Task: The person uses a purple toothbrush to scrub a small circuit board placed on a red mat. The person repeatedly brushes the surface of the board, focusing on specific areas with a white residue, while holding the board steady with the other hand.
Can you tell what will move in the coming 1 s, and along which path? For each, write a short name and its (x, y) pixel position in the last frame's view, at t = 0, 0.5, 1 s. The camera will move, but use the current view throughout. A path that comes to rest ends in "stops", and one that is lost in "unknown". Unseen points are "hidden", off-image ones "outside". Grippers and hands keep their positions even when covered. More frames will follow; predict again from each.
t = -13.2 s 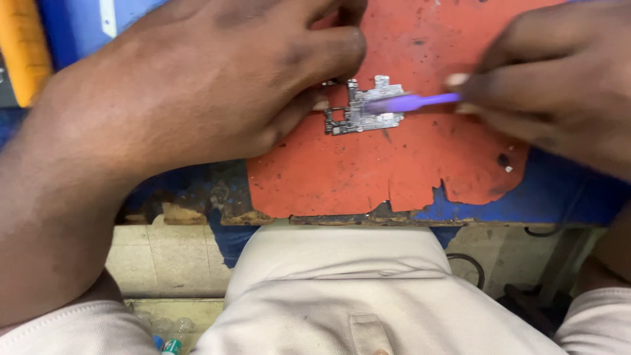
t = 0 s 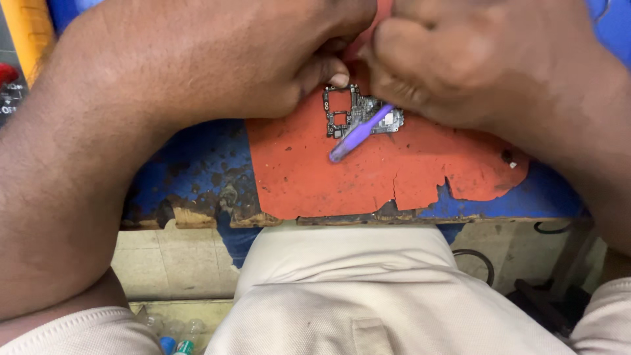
purple toothbrush: (371, 124) (375, 117) (379, 110)

